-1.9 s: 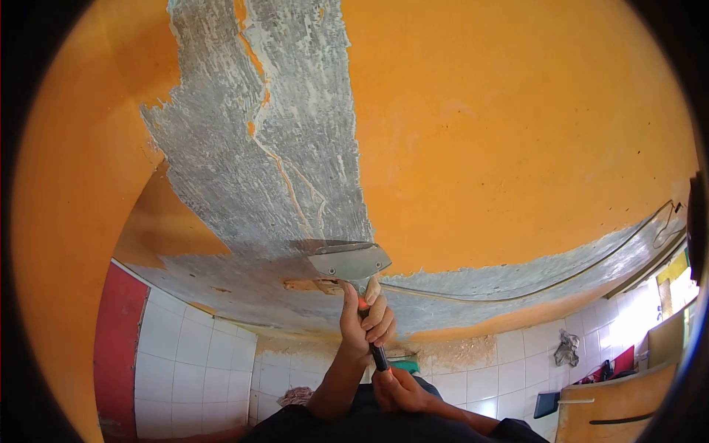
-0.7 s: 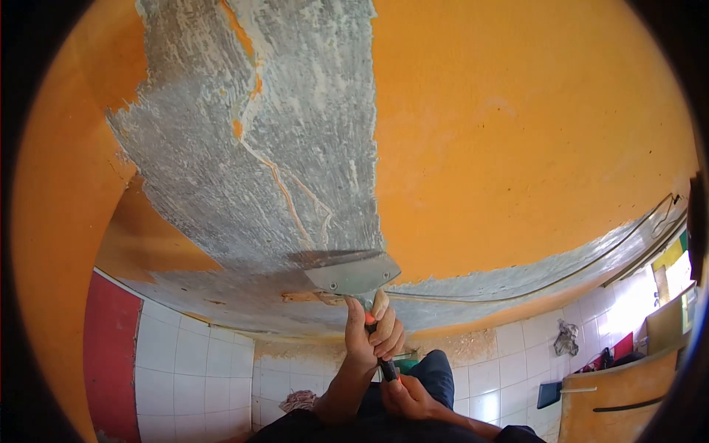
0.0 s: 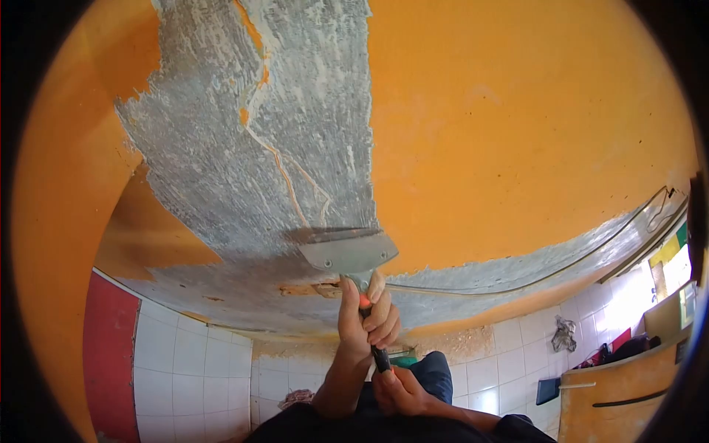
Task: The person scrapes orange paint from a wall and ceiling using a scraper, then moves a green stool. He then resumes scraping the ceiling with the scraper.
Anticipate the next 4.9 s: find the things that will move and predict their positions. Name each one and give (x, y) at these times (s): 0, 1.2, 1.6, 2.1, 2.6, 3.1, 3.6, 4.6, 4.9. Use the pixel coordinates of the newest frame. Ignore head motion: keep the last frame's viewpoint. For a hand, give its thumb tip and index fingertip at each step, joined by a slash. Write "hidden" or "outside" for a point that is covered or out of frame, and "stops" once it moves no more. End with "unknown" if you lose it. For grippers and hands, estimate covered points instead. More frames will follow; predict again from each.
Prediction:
wide metal scraper with black and orange handle: (364, 300) (362, 288) (361, 290) (364, 283) (360, 284) (357, 277) (351, 265) (348, 250) (343, 241)
left hand: (341, 282)/(373, 303) (334, 271)/(371, 294) (331, 267)/(370, 291) unknown
right hand: (386, 376)/(384, 395) (392, 379)/(388, 402) (390, 378)/(388, 403) (391, 379)/(388, 404) (389, 379)/(387, 401) (393, 381)/(388, 404) (394, 380)/(393, 402) (405, 383)/(396, 409) (407, 387)/(396, 415)

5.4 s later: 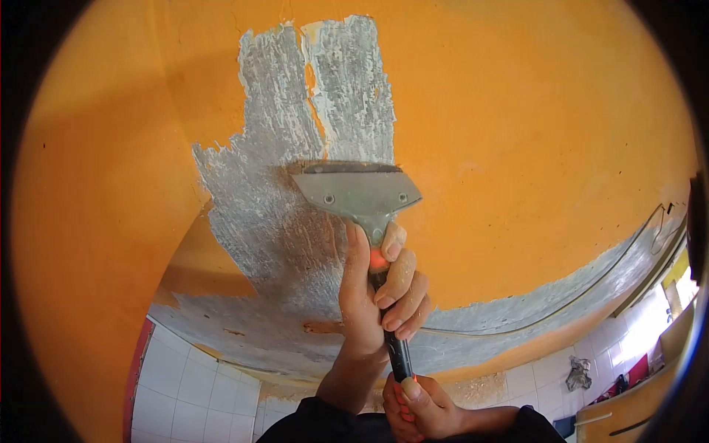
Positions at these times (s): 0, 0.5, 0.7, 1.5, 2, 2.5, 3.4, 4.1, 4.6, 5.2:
wide metal scraper with black and orange handle: (378, 262) (379, 257) (373, 248) (376, 247) (375, 233) (371, 201) (366, 178) (353, 149) (355, 146) (378, 320)
right hand: (420, 383)/(408, 415) (431, 387)/(417, 422) (432, 390)/(413, 423) (427, 386)/(406, 421) (441, 385)/(410, 426) (443, 373)/(408, 418) (459, 370)/(419, 423) (451, 364)/(408, 427) (452, 359)/(408, 406) (409, 385)/(394, 389)

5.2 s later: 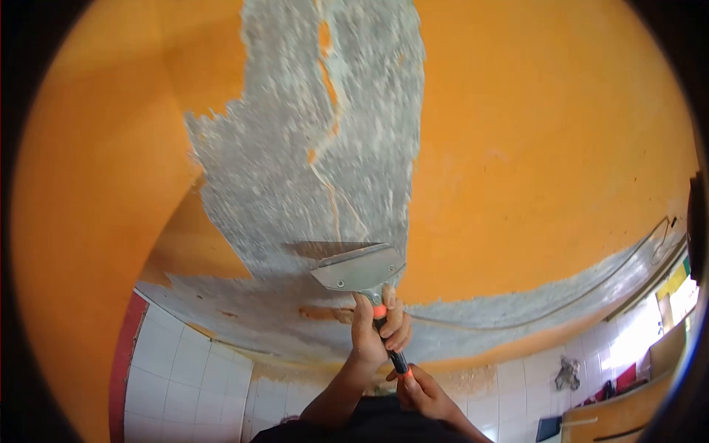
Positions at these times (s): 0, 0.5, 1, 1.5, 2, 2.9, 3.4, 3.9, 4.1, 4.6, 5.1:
wide metal scraper with black and orange handle: (379, 310) (382, 330) (382, 338) stops
left hand: (350, 295)/(389, 307) (362, 316)/(390, 329) (368, 324)/(390, 340) (368, 327)/(388, 344) (367, 330)/(387, 347) (369, 326)/(388, 345) (367, 328)/(387, 345) (366, 325)/(387, 344) (367, 324)/(388, 343) (361, 327)/(385, 345) (369, 325)/(389, 344)
right hand: (408, 379)/(391, 382) (397, 386)/(395, 397) (392, 385)/(391, 394) (389, 388)/(390, 398) (388, 395)/(389, 405) stops

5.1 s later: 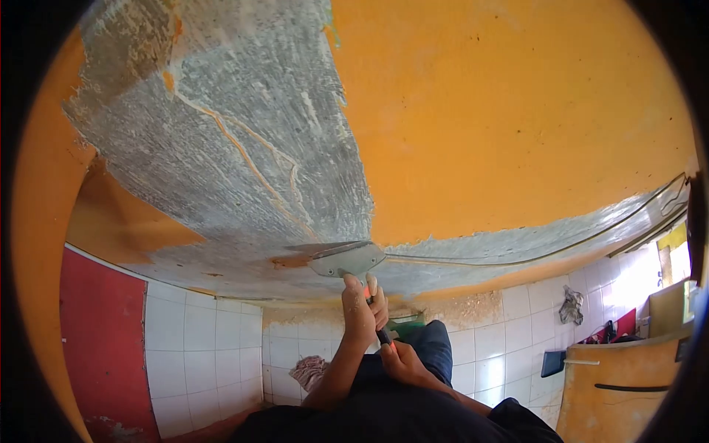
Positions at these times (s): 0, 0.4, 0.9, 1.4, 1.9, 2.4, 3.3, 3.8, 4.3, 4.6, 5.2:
left hand: (345, 277)/(374, 296) (346, 275)/(375, 295) (340, 275)/(371, 295) (342, 275)/(373, 295) (344, 273)/(371, 293) (344, 272)/(372, 295) (345, 267)/(370, 292) (343, 266)/(372, 289) (331, 269)/(363, 288) stops
right hand: (384, 346)/(387, 361) (382, 347)/(384, 362) (380, 348)/(383, 362) (379, 348)/(383, 363) (379, 348)/(382, 363) (380, 350)/(382, 367) (377, 350)/(378, 367) (377, 348)/(378, 366) (377, 359)/(370, 372) (378, 358)/(369, 365) (379, 363)/(370, 373)

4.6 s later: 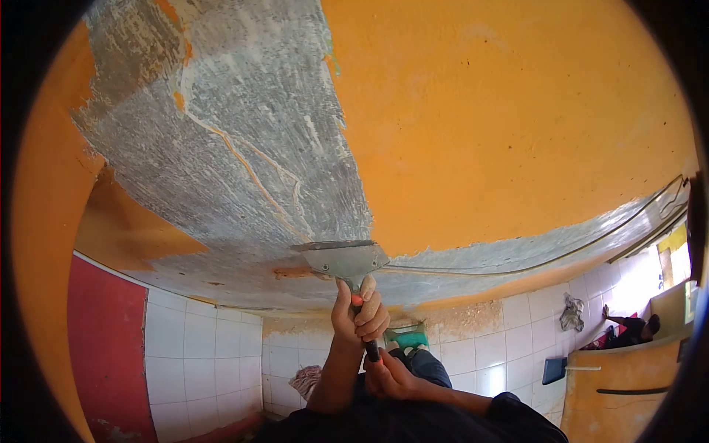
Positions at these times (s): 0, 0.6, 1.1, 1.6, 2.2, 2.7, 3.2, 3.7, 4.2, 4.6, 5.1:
left hand: (334, 280)/(361, 299) (333, 281)/(361, 300) (334, 282)/(363, 301) (333, 281)/(362, 300) (330, 277)/(360, 299) (331, 280)/(362, 298) (333, 280)/(364, 300) (329, 274)/(363, 296) (330, 278)/(364, 298) (321, 268)/(359, 289) (318, 266)/(360, 290)
right hand: (378, 366)/(368, 373) (379, 370)/(369, 381) (376, 371)/(369, 381) (376, 368)/(370, 380) (376, 368)/(370, 379) (380, 370)/(371, 379) (384, 370)/(376, 385) (382, 370)/(372, 383) (381, 370)/(375, 384) (375, 364)/(372, 373) (385, 371)/(378, 385)

